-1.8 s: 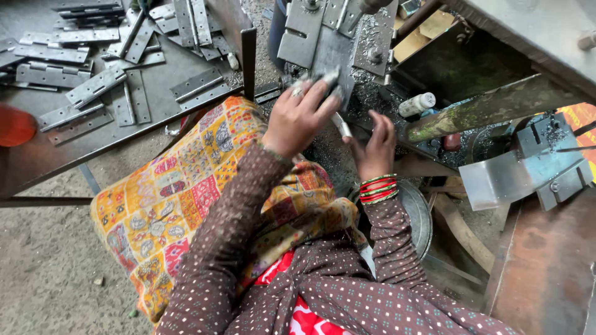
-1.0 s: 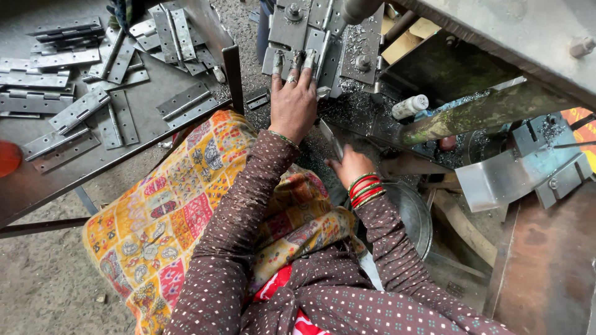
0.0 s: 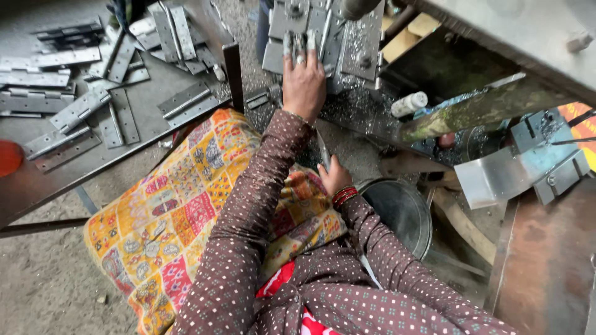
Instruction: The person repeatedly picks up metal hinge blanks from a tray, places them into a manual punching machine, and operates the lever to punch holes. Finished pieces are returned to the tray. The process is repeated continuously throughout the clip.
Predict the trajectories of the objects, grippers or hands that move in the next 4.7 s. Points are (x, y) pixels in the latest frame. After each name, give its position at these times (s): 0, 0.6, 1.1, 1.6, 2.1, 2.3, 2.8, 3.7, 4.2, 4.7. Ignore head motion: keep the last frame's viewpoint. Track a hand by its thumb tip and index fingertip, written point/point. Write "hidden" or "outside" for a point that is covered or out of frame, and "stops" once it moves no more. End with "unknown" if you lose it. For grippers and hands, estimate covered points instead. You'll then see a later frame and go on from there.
steel butt hinge: (323, 37) (321, 34) (325, 43) (331, 30) (332, 35) (332, 19) (332, 22) (303, 59) (323, 60) (325, 61)
left hand: (316, 73)/(311, 63) (316, 74)/(311, 65) (315, 84)/(313, 73) (321, 70)/(320, 58) (322, 65)/(320, 63) (318, 54)/(319, 53) (324, 57)/(318, 59) (326, 72)/(319, 54) (326, 95)/(317, 81) (316, 93)/(314, 80)
right hand: (318, 164)/(332, 158) (316, 166)/(329, 157) (325, 169)/(338, 164) (325, 168)/(340, 163) (321, 170)/(335, 164) (325, 170)/(340, 166) (329, 165)/(344, 157) (336, 154)/(350, 144) (330, 158)/(346, 148) (317, 171)/(332, 161)

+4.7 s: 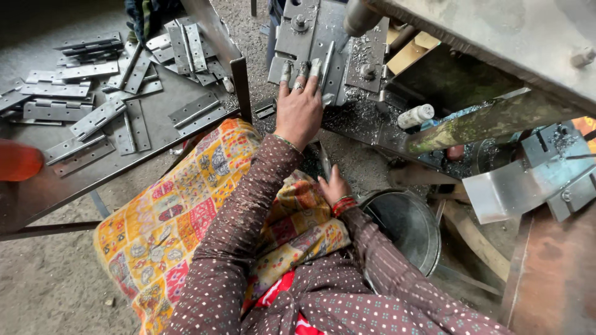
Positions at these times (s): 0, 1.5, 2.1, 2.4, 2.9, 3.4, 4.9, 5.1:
metal machine lever handle: (326, 166) (334, 165) (343, 167) (342, 166) (350, 168) (339, 153) (326, 163) (336, 155)
steel butt hinge: (326, 69) (334, 25) stops
steel butt hinge: (98, 119) (98, 119) (98, 119) (99, 116) (105, 118) (177, 99) (323, 68) (327, 58)
left hand: (318, 100)/(316, 87) (322, 58)/(323, 54) (202, 122)/(194, 102) (103, 128)/(92, 107) (92, 127)/(88, 116) (167, 111)/(170, 104) (323, 95)/(317, 80) (319, 93)/(318, 81)
right hand: (321, 177)/(336, 167) (326, 175)/(340, 169) (345, 164)/(355, 155) (346, 161)/(355, 153) (353, 160)/(361, 155) (342, 158)/(349, 150) (321, 173)/(337, 162) (329, 173)/(346, 162)

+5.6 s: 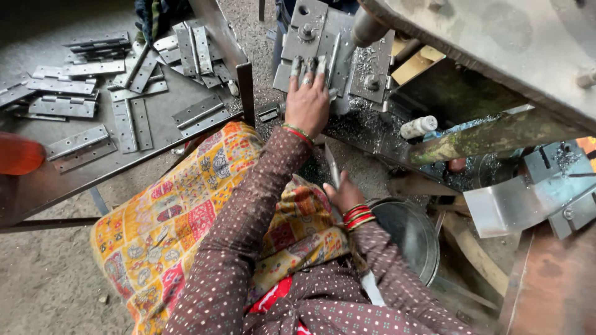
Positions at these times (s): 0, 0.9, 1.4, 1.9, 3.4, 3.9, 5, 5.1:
steel butt hinge: (332, 61) (340, 29) (330, 73) (355, 85) (333, 59) (334, 59) (338, 29) (338, 29)
left hand: (324, 91)/(322, 82) (329, 63)/(328, 59) (321, 112)/(321, 104) (334, 99)/(332, 94) (331, 89)/(325, 75) (329, 89)/(327, 82) (319, 85)/(321, 82) (292, 99)/(293, 86)
right hand: (327, 180)/(345, 169) (320, 179)/(333, 175) (344, 163)/(357, 154) (346, 163)/(358, 155) (330, 180)/(345, 177) (328, 182)/(345, 174) (323, 181)/(335, 176) (328, 179)/(342, 177)

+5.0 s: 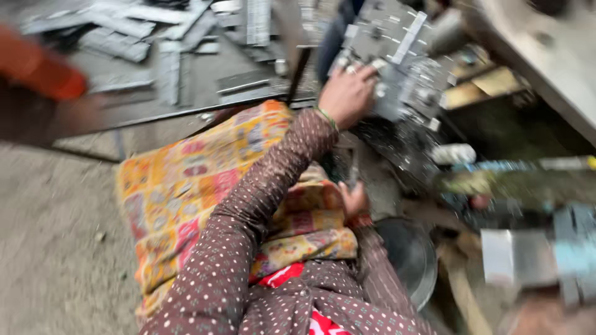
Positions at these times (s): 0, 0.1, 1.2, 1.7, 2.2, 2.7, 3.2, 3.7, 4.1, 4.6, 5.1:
metal machine lever handle: (354, 177) (357, 173) (374, 178) (375, 176) (372, 177) (368, 168) (367, 161) (364, 156) (357, 169) (361, 163) (354, 173)
steel butt hinge: (121, 88) (121, 88) (115, 79) (118, 74) (120, 69) (122, 60) (377, 83) (389, 76) stops
left hand: (370, 86)/(371, 84) (342, 94)/(346, 82) (132, 81)/(123, 72) (123, 76)/(117, 57) (144, 66)/(137, 59) (144, 68)/(133, 54) (356, 99)/(351, 78) (370, 109)/(372, 88) (371, 104)/(372, 87) (371, 109)/(371, 91) (377, 100)/(371, 89)
right hand: (341, 182)/(353, 180) (347, 181)/(360, 183) (387, 173)/(392, 172) (386, 172)/(391, 172) (383, 170)/(388, 170) (375, 166)/(381, 163) (370, 166)/(379, 163) (367, 166)/(379, 162) (347, 175)/(365, 172) (348, 176)/(366, 171) (346, 177)/(361, 176)

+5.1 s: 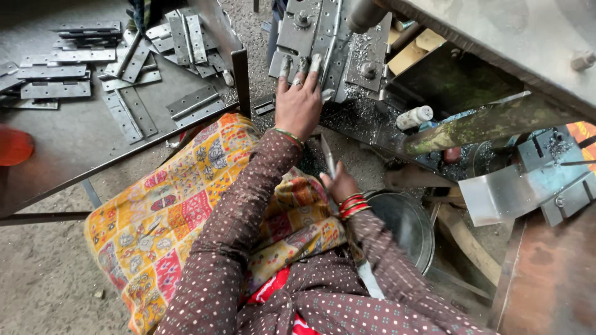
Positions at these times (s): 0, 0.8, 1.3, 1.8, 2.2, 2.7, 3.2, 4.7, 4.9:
metal machine lever handle: (330, 162) (329, 158) (334, 153) (332, 152) (342, 154) (335, 155) (336, 154) (323, 161) (331, 149)
steel butt hinge: (327, 63) (332, 30) (333, 18) (333, 19) (328, 86) (310, 63) (309, 57) (327, 41) (327, 33)
left hand: (324, 87)/(315, 77) (326, 63)/(324, 54) (323, 51)/(324, 48) (321, 48)/(319, 51) (318, 112)/(319, 101) (298, 56)/(290, 52) (304, 65)/(291, 44) (318, 83)/(317, 70) (321, 75)/(319, 64)
right hand: (323, 169)/(338, 164) (321, 169)/(337, 162) (326, 170)/(345, 161) (330, 164)/(344, 159) (348, 148)/(359, 141) (346, 152)/(357, 145) (345, 153)/(356, 146) (315, 172)/(330, 164) (323, 172)/(343, 162)

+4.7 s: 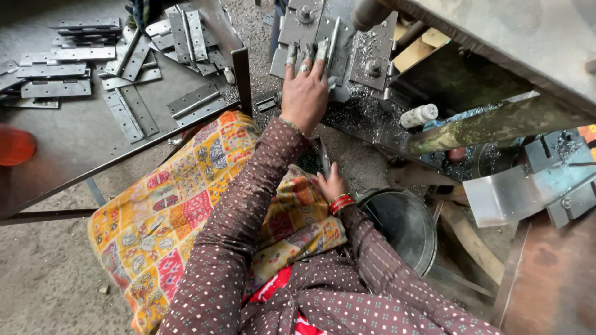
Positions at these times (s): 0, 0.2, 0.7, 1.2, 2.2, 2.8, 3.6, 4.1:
metal machine lever handle: (326, 164) (334, 152) (333, 159) (328, 161) (330, 165) (334, 161) (338, 161) (337, 157)
steel butt hinge: (332, 45) (332, 36) (335, 35) (333, 25) (339, 22) (335, 18) stops
left hand: (322, 87)/(320, 73) (325, 78)/(323, 67) (325, 67)/(336, 50) (325, 56)/(325, 56) (328, 53)/(325, 53) (185, 86)/(175, 67) (97, 101)/(100, 90) unknown
right hand: (318, 175)/(333, 166) (326, 175)/(346, 165) (326, 174)/(346, 163) (321, 173)/(337, 164) (320, 172)/(336, 168) (338, 164)/(348, 156) stops

